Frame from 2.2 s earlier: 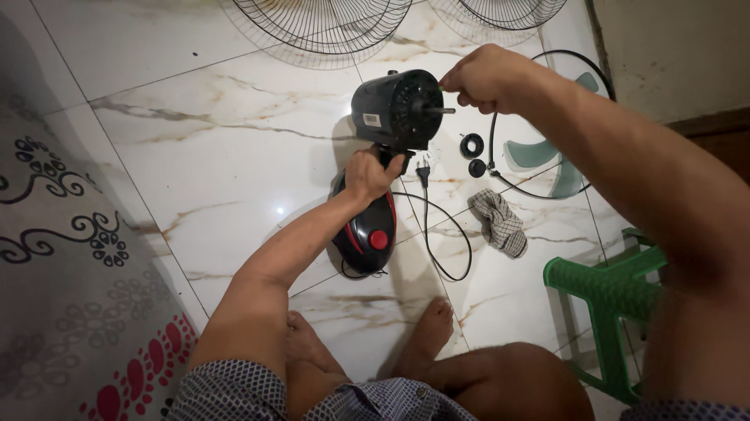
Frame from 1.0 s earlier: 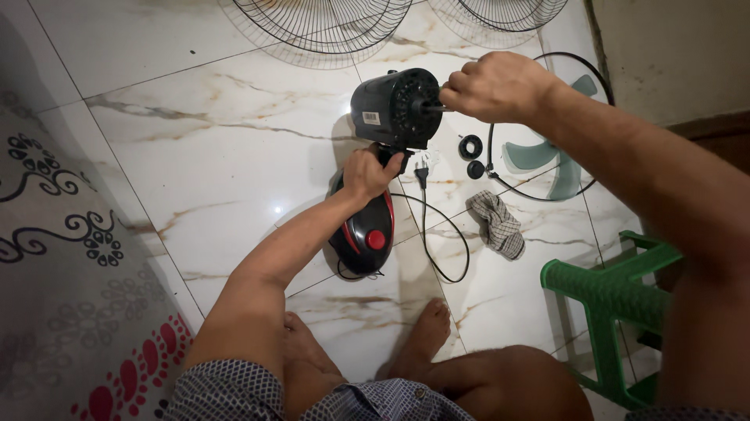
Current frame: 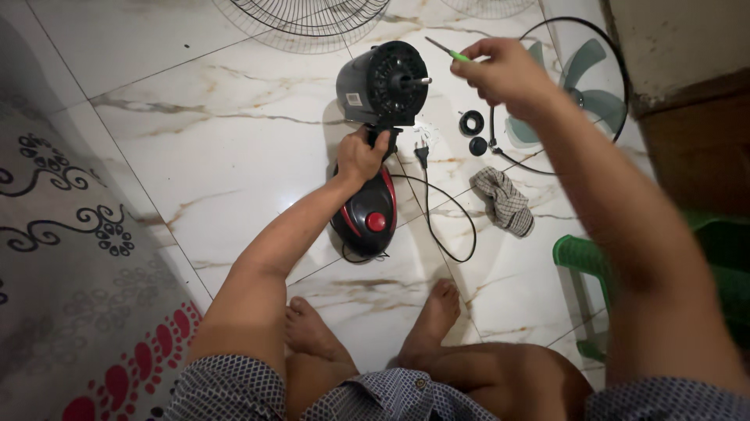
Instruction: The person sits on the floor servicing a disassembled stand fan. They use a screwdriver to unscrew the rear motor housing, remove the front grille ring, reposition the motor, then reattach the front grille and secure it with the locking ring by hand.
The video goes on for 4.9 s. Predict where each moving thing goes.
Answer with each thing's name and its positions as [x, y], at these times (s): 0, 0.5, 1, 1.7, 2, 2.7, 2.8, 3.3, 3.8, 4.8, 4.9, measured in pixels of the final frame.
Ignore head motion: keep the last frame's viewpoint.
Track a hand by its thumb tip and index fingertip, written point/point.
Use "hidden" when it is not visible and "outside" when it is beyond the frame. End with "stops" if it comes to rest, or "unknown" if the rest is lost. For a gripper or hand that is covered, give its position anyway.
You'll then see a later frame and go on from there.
black and red fan body with motor: [375, 136] [367, 142] [353, 146] [349, 151] [348, 157] [356, 161] [359, 160] [363, 143] [369, 141] stops
green-handled screwdriver: [458, 56] [446, 136] [436, 173] [433, 172] [438, 185] stops
small metal screw: hidden hidden hidden hidden hidden hidden [433, 123] [447, 91] [387, 83] hidden hidden
left hand: [388, 131]/[376, 132] [369, 132]/[358, 135] [351, 135]/[346, 140] [346, 139]/[343, 143] [343, 150]/[347, 149] [355, 155]/[350, 154] [360, 151]/[347, 156] [372, 142]/[361, 143] [386, 141]/[372, 143] stops
right hand: [454, 67]/[457, 69] [436, 141]/[440, 133] [426, 178]/[428, 169] [423, 157]/[426, 154] [441, 123]/[440, 121] [439, 120]/[442, 119] [432, 121]/[434, 120] [450, 98]/[451, 90] [401, 86]/[392, 76] [390, 88]/[383, 64] [393, 86]/[385, 66]

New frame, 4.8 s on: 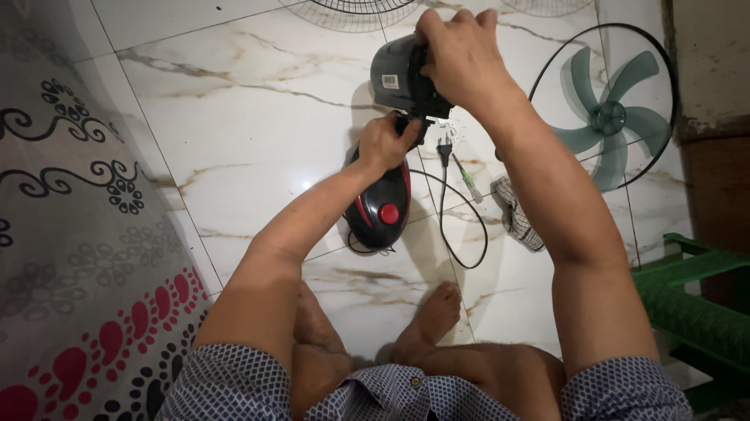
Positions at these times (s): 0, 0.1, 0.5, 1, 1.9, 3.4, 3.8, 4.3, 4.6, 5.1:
green-handled screwdriver: [466, 178] [466, 178] [466, 178] [466, 178] [466, 175] [469, 73] [468, 73] [469, 72] [467, 72] [458, 71]
right hand: [429, 65]/[426, 37] [433, 63]/[428, 41] [425, 69]/[433, 59] [431, 67]/[438, 61] [462, 167]/[467, 161] [482, 77]/[485, 73] [481, 76]/[485, 73] [481, 77]/[485, 73] [478, 76]/[482, 71] [474, 71]/[471, 71]

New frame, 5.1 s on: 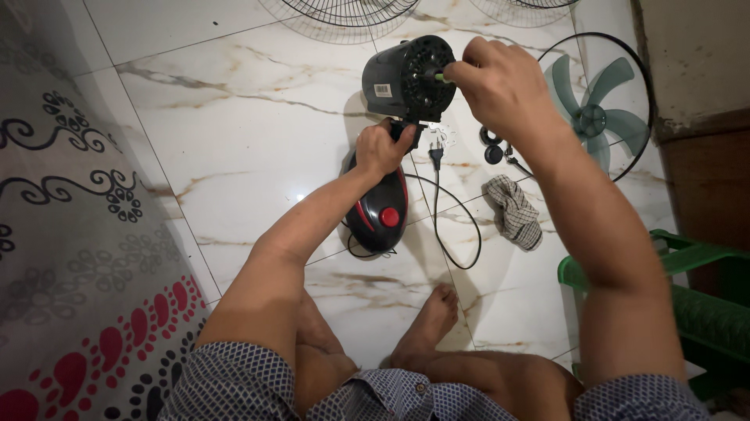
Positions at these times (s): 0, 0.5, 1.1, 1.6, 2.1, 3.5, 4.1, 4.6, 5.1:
black and red fan body with motor: [394, 130] [400, 129] [403, 131] [404, 130] [403, 128] [409, 130] stops
left hand: [414, 128]/[394, 130] [419, 129]/[399, 131] [422, 130]/[400, 135] [424, 131]/[402, 137] [426, 127]/[399, 132] [432, 131]/[407, 133] [428, 130]/[404, 137] [434, 136]/[409, 137] [435, 134]/[411, 133]
right hand: [459, 80]/[456, 80] [461, 88]/[468, 65] [458, 75]/[466, 58] [462, 85]/[472, 64] [460, 75]/[474, 59] [466, 87]/[474, 84] [459, 81]/[461, 71] [473, 90]/[462, 85] [456, 79]/[472, 94]

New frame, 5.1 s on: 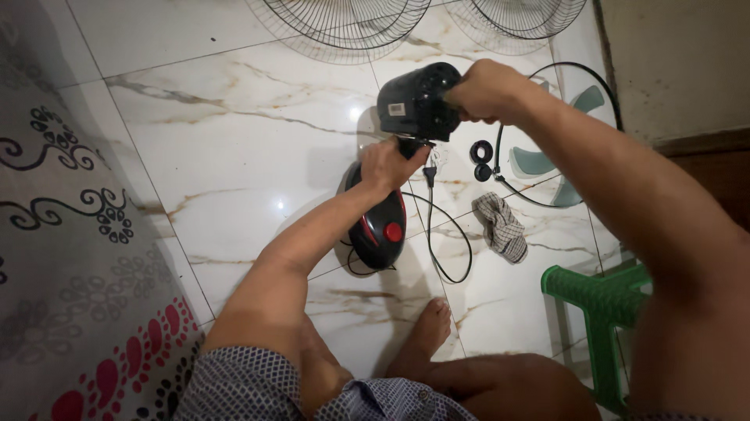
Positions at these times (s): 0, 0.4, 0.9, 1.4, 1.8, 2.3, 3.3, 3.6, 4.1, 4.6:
black and red fan body with motor: [403, 145] [404, 145] [407, 147] [410, 148] [409, 147] [408, 147] [403, 145] [395, 146] [369, 146] [365, 147]
green-handled screwdriver: [449, 96] [456, 107] [458, 103] [459, 98] hidden hidden [466, 86] [525, 99] [449, 175] [445, 191]
left hand: [428, 150]/[404, 148] [426, 151]/[405, 144] [430, 153]/[404, 151] [432, 153]/[406, 146] [430, 152]/[404, 150] [430, 153]/[405, 147] [426, 151]/[401, 151] [414, 147]/[392, 147] [379, 136]/[366, 136] [374, 136]/[364, 138]
right hand: [451, 99]/[467, 114] [465, 116]/[471, 116] [474, 105]/[469, 99] [459, 107]/[466, 102] [460, 111]/[475, 108] [471, 114]/[460, 104] [471, 91]/[473, 91] [527, 105]/[513, 105] [440, 177]/[447, 175] [437, 190]/[448, 184]

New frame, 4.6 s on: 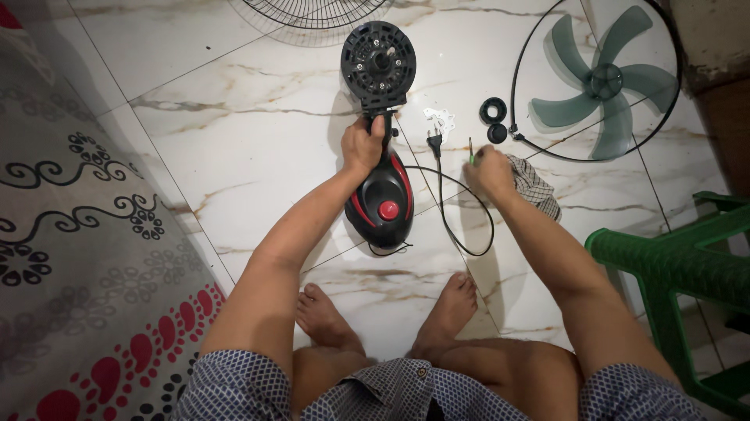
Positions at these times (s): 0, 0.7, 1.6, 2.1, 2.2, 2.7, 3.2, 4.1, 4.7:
black and red fan body with motor: [379, 126] [385, 128] [385, 129] [386, 128] [384, 129] [385, 127] [383, 126] [370, 126] [355, 128]
left hand: [384, 113]/[378, 117] [403, 122]/[389, 120] [406, 123]/[387, 127] [410, 123]/[388, 128] [409, 123]/[388, 128] [409, 123]/[387, 130] [408, 121]/[388, 127] [388, 116]/[370, 125] [379, 118]/[353, 137]
right hand: [466, 160]/[478, 152] [407, 83]/[410, 53] [407, 77]/[416, 56] [412, 77]/[420, 58] [412, 78]/[420, 60] [412, 77]/[417, 58] [409, 74]/[421, 57] [429, 81]/[429, 80] [374, 98]/[374, 102]

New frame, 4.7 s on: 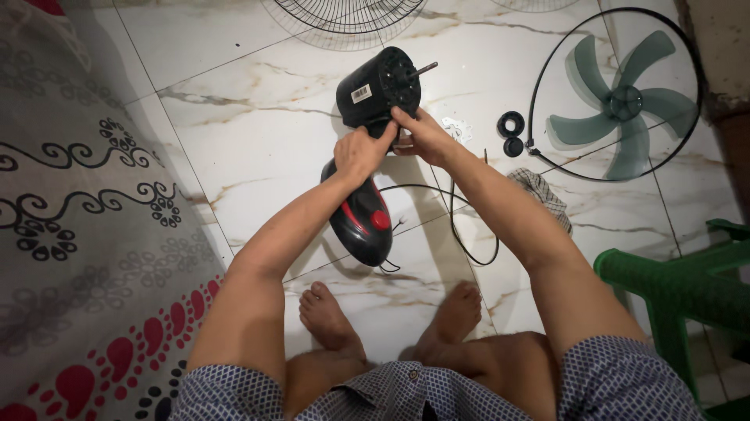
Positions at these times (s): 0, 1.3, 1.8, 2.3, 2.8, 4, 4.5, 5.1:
black and red fan body with motor: [375, 134] [371, 152] [377, 157] [377, 157] [377, 157] [377, 157] [377, 157] [376, 147]
wire fan grille with open hub: [348, 12] [348, 12] [348, 12] [348, 12] outside outside outside [476, 21]
left hand: [396, 126]/[369, 143] [392, 143]/[365, 154] [370, 123]/[354, 130] [346, 72]/[322, 62] [347, 107]/[323, 77] [332, 30]/outside [394, 86]/[366, 96] [410, 141]/[360, 141]
right hand: [393, 106]/[392, 110] [398, 118]/[384, 129] [409, 161]/[417, 170] [419, 42]/[420, 53] [396, 43]/[400, 42] [472, 68]/[476, 44] [520, 68]/[516, 57] [512, 93]/[503, 84]

